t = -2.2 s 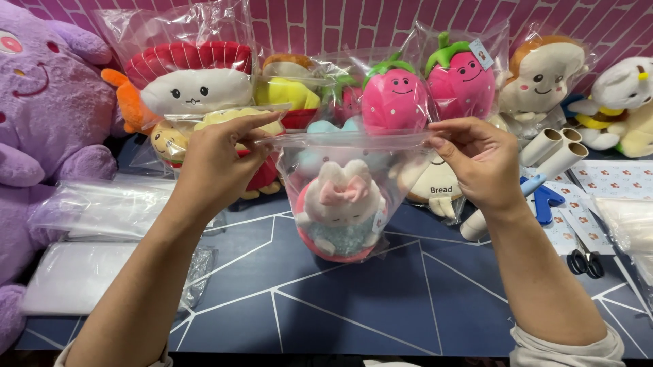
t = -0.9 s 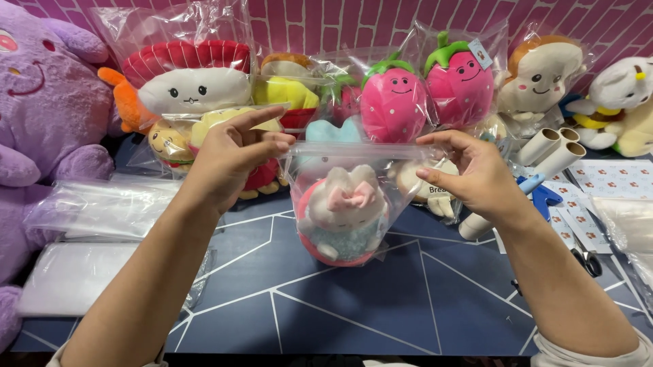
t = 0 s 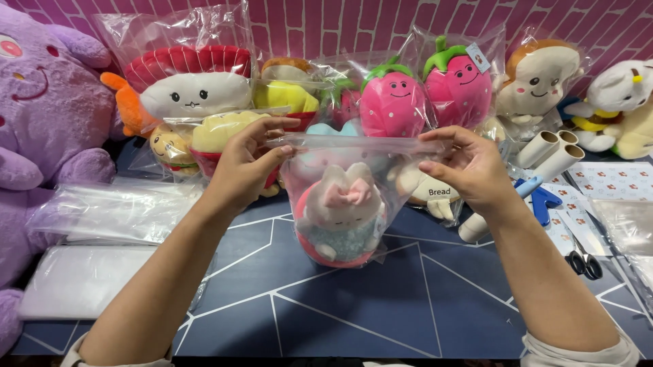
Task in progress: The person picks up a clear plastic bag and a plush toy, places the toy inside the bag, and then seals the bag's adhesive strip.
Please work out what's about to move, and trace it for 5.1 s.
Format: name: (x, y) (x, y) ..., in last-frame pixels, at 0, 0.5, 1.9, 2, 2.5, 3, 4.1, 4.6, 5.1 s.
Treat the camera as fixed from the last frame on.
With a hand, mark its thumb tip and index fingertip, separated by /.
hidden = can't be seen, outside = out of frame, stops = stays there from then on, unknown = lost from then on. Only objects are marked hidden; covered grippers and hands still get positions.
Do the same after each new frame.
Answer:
left hand: (293, 149)/(297, 117) (285, 145)/(251, 108) (276, 133)/(277, 112) (272, 134)/(266, 103) (272, 124)/(266, 101) (265, 134)/(262, 97) (238, 115)/(235, 95) (264, 132)/(262, 103) (273, 139)/(235, 78)
right hand: (420, 166)/(422, 134) (420, 156)/(448, 101) (443, 131)/(452, 109) (448, 133)/(462, 104) (449, 133)/(469, 109) (442, 139)/(443, 129) (436, 144)/(441, 114) (445, 148)/(447, 127) (456, 139)/(456, 119)

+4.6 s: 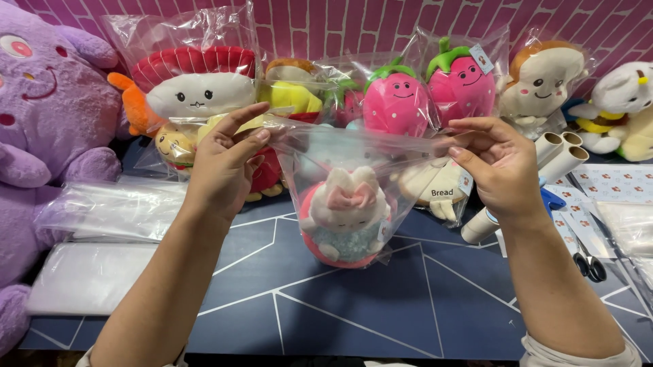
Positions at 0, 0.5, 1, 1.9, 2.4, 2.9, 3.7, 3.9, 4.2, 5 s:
white and pink bunny plush in a clear plastic bag: (345, 206) (347, 207) (352, 208) (354, 207) (353, 208) (353, 209) (353, 188) (350, 189) (347, 204) (347, 216)
left hand: (268, 133)/(267, 104) (277, 139)/(240, 79) (292, 160)/(284, 105) (270, 146)/(280, 114) (277, 131)/(280, 99) (292, 142)/(295, 122) (290, 118)/(294, 114) (285, 150)/(293, 143) (279, 206)/(280, 188) (298, 246)/(300, 240)
right hand: (448, 150)/(450, 128) (459, 140)/(459, 120) (466, 139)/(478, 130) (468, 144)/(474, 151) (471, 145)/(473, 156) (450, 157)/(458, 141) (450, 129)/(446, 115) (444, 156)/(443, 151) (446, 206)/(442, 201) (416, 243)/(411, 237)

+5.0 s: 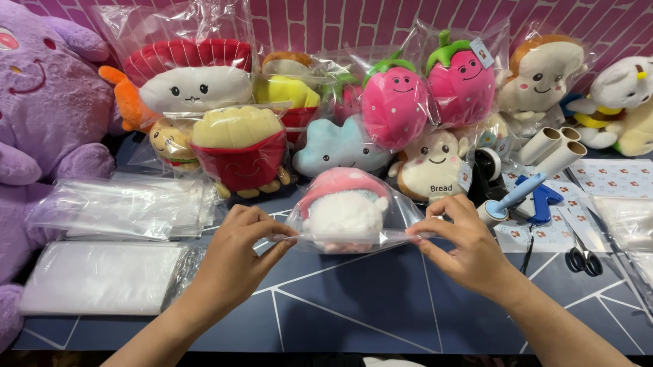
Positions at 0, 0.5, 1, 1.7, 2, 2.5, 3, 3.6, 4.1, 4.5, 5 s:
white and pink bunny plush in a clear plastic bag: (345, 211) (345, 227) (341, 215) stops
left hand: (295, 242)/(297, 235) (290, 264)/(293, 277) (298, 267)/(303, 275) (301, 270)/(307, 279) stops
right hand: (415, 238)/(409, 232) (415, 258)/(420, 268) (403, 252)/(404, 254) (531, 195)/(529, 206) (511, 192)/(508, 195) (525, 193)/(528, 198) (515, 205)/(515, 212) (515, 208)/(514, 214) (525, 228)/(527, 227) (515, 245)/(516, 232) (504, 256)/(503, 249)

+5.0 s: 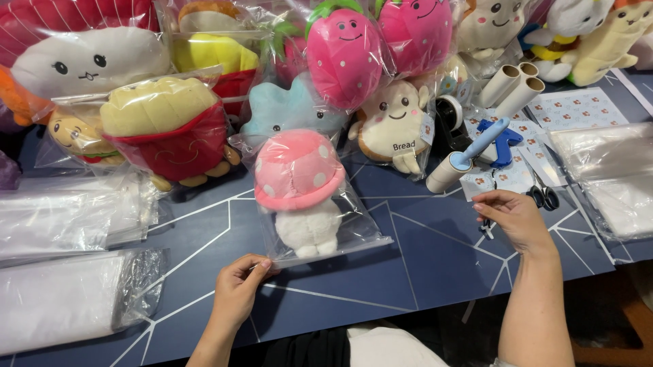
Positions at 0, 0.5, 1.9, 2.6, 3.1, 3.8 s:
right hand: (474, 208)/(473, 201) (448, 220)/(448, 212) (363, 239)/(364, 235) (355, 222)/(363, 214) (358, 220)/(370, 224) (482, 187)/(469, 200)

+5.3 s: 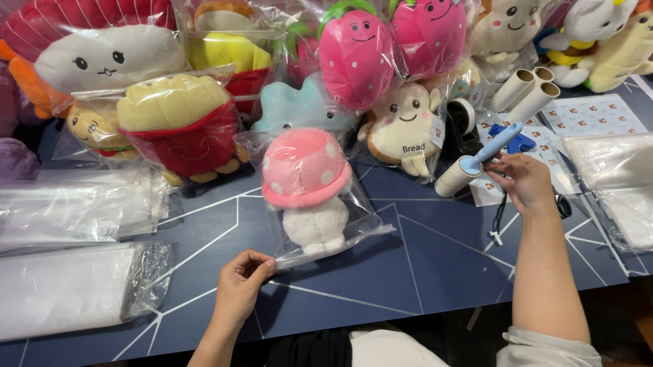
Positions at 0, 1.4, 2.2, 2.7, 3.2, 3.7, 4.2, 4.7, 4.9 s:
left hand: (271, 260)/(273, 265) (272, 263)/(271, 269) (284, 277)/(283, 261) (314, 289)/(293, 248) (313, 291)/(288, 246) (314, 289)/(284, 243) (314, 288)/(282, 242) (312, 290)/(285, 244) (295, 303)/(283, 260)
right hand: (502, 160)/(502, 162) (509, 184)/(514, 176) (448, 235)/(448, 230) (356, 272)/(353, 273) (347, 266)/(342, 265) (341, 260)/(349, 251) (337, 252)/(356, 265) (340, 249)/(363, 263) (401, 241)/(405, 244)

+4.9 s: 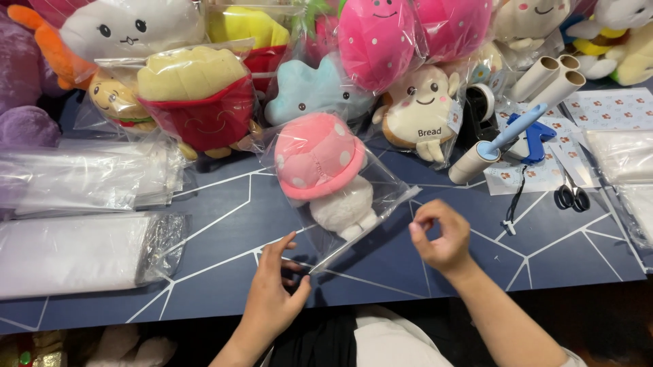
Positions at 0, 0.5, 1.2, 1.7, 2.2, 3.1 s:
white and pink bunny plush in a clear plastic bag: (329, 178) (333, 180) (297, 123) (296, 116) (278, 100) (276, 107)
left hand: (305, 279)/(295, 236) (289, 214)/(299, 170) (230, 125)/(246, 114) (290, 171)/(247, 121) (279, 143)/(233, 113) (272, 172)/(223, 140)
right hand: (415, 222)/(418, 225) (386, 209)/(385, 185) (337, 146)/(353, 108) (327, 171)/(351, 117) (317, 130)/(326, 102) (328, 150)/(360, 102)

